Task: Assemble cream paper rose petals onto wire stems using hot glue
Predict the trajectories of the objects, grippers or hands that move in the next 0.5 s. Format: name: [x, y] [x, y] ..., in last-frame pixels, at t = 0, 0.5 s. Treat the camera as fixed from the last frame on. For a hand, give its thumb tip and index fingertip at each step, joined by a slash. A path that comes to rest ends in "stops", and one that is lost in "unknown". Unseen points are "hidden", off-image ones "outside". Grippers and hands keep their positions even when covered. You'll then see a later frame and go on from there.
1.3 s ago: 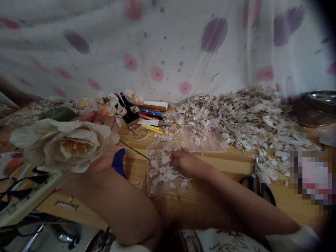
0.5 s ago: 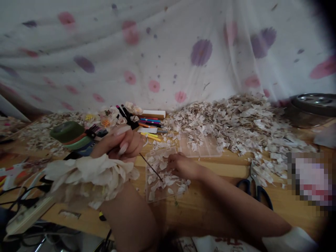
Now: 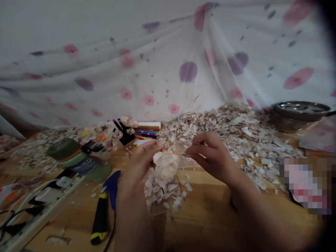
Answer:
cream paper rose on wire stem: [166, 167] [180, 187]
small cream paper petal: [182, 156] [193, 156]
left hand: [165, 142]/[161, 152] [194, 152]/[186, 164]
right hand: [188, 154]/[186, 154] [201, 158]/[198, 158]

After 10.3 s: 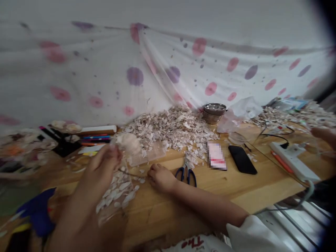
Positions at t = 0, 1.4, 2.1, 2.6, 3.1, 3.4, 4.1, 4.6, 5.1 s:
cream paper rose on wire stem: hidden [168, 214] [170, 218] [167, 223] [160, 200] [157, 189] [162, 173] [163, 178] [151, 181]
right hand: [147, 180]/[146, 174] [170, 231]/[157, 227] [168, 234]/[170, 218] [170, 241]/[165, 230] [158, 210]/[159, 205] [153, 200]/[159, 193] [158, 177]/[158, 174] [159, 183]/[159, 179] [156, 186]/[151, 172]

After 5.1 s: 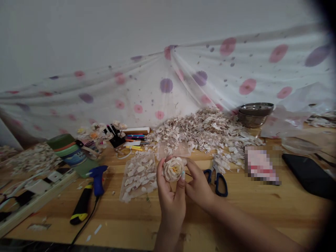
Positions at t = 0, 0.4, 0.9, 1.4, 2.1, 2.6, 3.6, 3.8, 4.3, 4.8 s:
cream paper rose on wire stem: [174, 169] [167, 168] [171, 170] [181, 165] [181, 170] [155, 165] [119, 199] [114, 203] [102, 206] [95, 211]
blue hot glue gun: [98, 178] [98, 178] [98, 178] [98, 178] [98, 178] [98, 178] [98, 178] [98, 178] [98, 178] [101, 172]
left hand: [181, 174]/[163, 159] [175, 173]/[157, 159] [178, 176]/[158, 158] [184, 181]/[159, 158] [181, 182]/[181, 167] [157, 171]/[161, 175] unknown
right hand: [179, 176]/[174, 160] [177, 185]/[172, 159] [175, 186]/[165, 167] [179, 177]/[171, 169] [183, 177]/[176, 181] [161, 194]/[165, 206] [144, 185]/[149, 184] [134, 180]/[139, 177] [120, 184]/[124, 182] [93, 178]/[100, 174]

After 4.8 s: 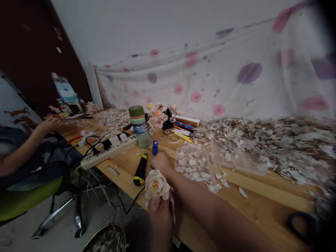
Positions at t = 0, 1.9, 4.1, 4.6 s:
cream paper rose on wire stem: [156, 185] [212, 179] [217, 216] [213, 210]
blue hot glue gun: [155, 148] [296, 242] hidden hidden
left hand: [170, 187]/[169, 190] [220, 207]/[232, 213] [217, 221]/[215, 215] [220, 214]/[215, 215]
right hand: [150, 152]/[153, 150] [264, 238]/[252, 228] unknown

